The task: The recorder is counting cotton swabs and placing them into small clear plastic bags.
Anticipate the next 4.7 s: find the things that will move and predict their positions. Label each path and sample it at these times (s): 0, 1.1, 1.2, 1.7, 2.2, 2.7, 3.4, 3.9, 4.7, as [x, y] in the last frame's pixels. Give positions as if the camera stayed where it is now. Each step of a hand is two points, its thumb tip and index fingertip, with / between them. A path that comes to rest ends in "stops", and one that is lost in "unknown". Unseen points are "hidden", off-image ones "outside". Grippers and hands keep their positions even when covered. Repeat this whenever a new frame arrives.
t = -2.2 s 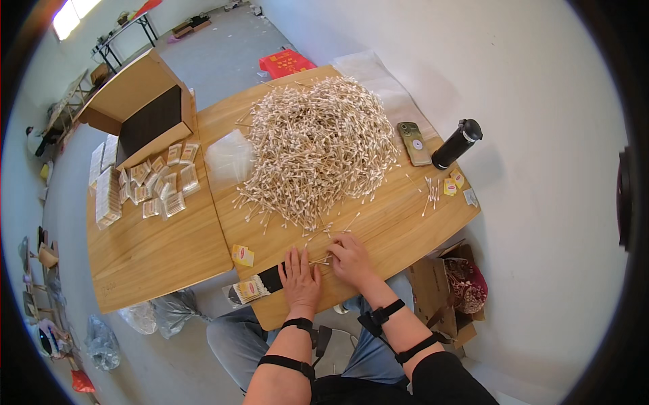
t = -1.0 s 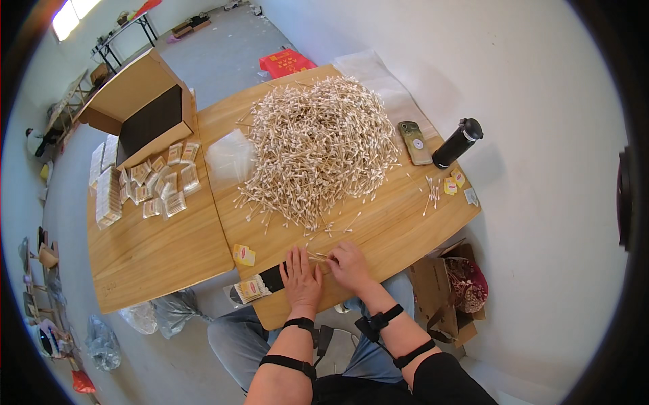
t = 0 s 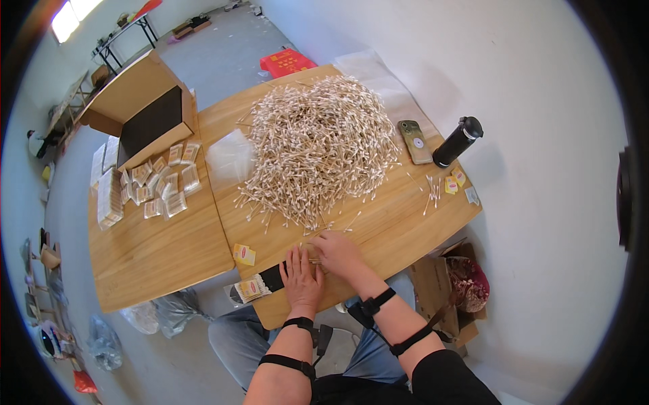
right hand: [318, 249]/[313, 243] [338, 251]/[340, 247] [339, 250]/[340, 245] [339, 249]/[338, 246] [333, 242]/[337, 238] [329, 236]/[332, 234] [329, 246]/[329, 241] [327, 242]/[331, 239] [347, 238]/[347, 231]

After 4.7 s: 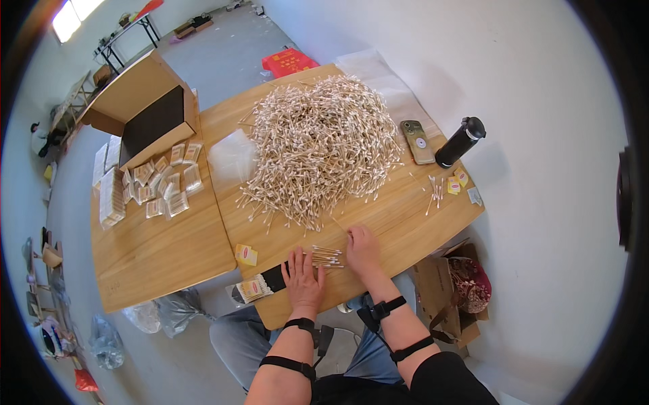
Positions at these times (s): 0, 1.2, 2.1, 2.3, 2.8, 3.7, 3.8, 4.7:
small bunch of cotton swabs: [326, 258] [325, 257] [319, 253] [313, 252] [311, 256] [318, 259] stops
right hand: [349, 238]/[349, 231] [340, 266]/[342, 246] [326, 264]/[329, 240] [323, 262]/[322, 237] [321, 267]/[314, 246] [337, 241]/[338, 238] stops

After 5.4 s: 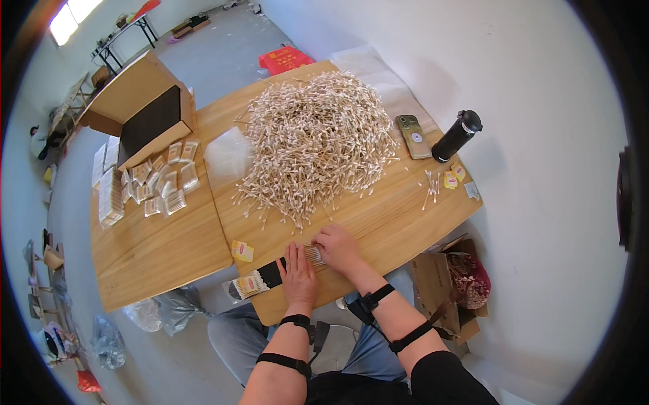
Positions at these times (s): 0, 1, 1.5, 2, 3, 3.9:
left hand: [308, 262]/[300, 244] [310, 258]/[299, 243] [320, 267]/[310, 246] [318, 266]/[308, 242] stops
right hand: [319, 243]/[319, 242] [324, 254]/[322, 236] [330, 249]/[327, 235] [335, 245]/[333, 231] [332, 247]/[330, 233] [316, 264]/[311, 242]

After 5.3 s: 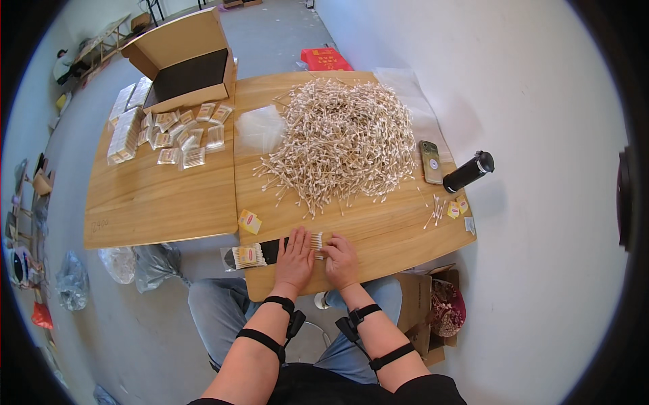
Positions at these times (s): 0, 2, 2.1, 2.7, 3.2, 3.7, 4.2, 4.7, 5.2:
small bunch of cotton swabs: [315, 245] [316, 246] [316, 246] [315, 246] [315, 243] [308, 245] [282, 250] [271, 253] [275, 252]
right hand: [328, 253]/[324, 250] [326, 250]/[322, 239] [326, 250]/[322, 238] [323, 250]/[320, 236] [320, 253]/[321, 235] [316, 253]/[319, 232] [296, 258]/[294, 236] [277, 263]/[275, 240] [283, 267]/[288, 235]

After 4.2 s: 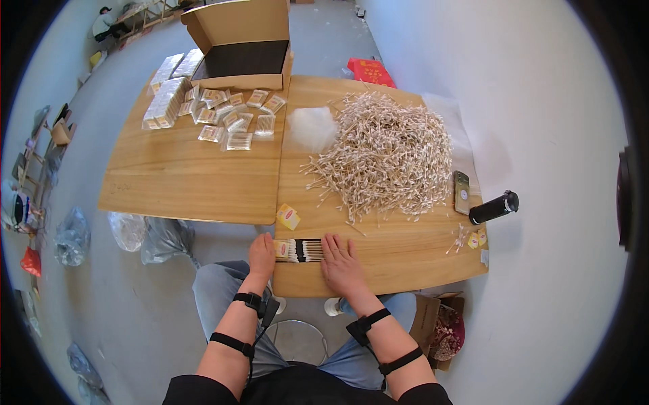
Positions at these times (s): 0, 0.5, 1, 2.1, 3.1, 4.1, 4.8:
small clear plastic bag with yellow label: [283, 250] [285, 250] [284, 250] [283, 248] [285, 249] [263, 249] [294, 305]
small bunch of cotton swabs: [312, 250] [301, 251] [305, 251] [290, 248] hidden hidden hidden
left hand: [268, 235]/[268, 239] [271, 236]/[272, 241] [265, 232]/[265, 245] [264, 231]/[261, 242] [278, 250]/[282, 230] [254, 252]/[259, 227] [292, 300]/[292, 267]
right hand: [324, 260]/[327, 238] [304, 261]/[307, 239] [309, 266]/[321, 237] [288, 265]/[301, 236] [282, 267]/[294, 239] [260, 270]/[270, 241] [300, 318]/[305, 317]

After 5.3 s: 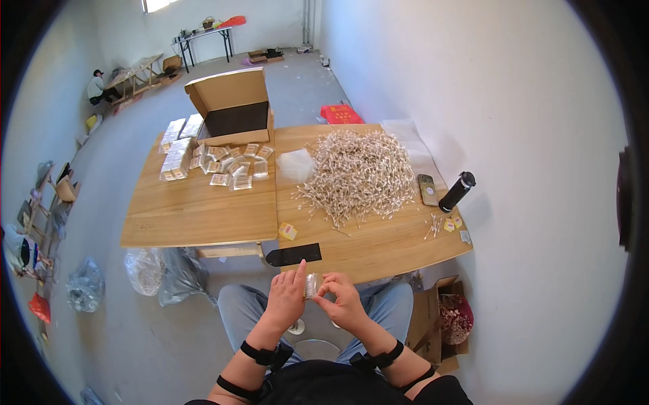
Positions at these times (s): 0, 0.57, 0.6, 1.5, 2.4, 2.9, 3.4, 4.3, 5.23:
small clear plastic bag with yellow label: [310, 286] [312, 286] [312, 286] [319, 297] [316, 276] [316, 280] [315, 293] [323, 306] [329, 310]
left hand: [304, 292]/[303, 260] [303, 293]/[305, 262] [304, 294]/[305, 262] [325, 306]/[326, 297] [313, 270]/[315, 271] [313, 274]/[314, 273] [312, 279]/[312, 282] [320, 301]/[316, 302] [318, 308]/[314, 306]
right hand: [316, 300]/[321, 295] [319, 297]/[324, 293] [319, 298]/[324, 292] [329, 286]/[333, 284] [322, 270]/[323, 272] [321, 273]/[325, 275] [324, 280]/[325, 281] [330, 306]/[332, 302] [339, 307]/[342, 305]

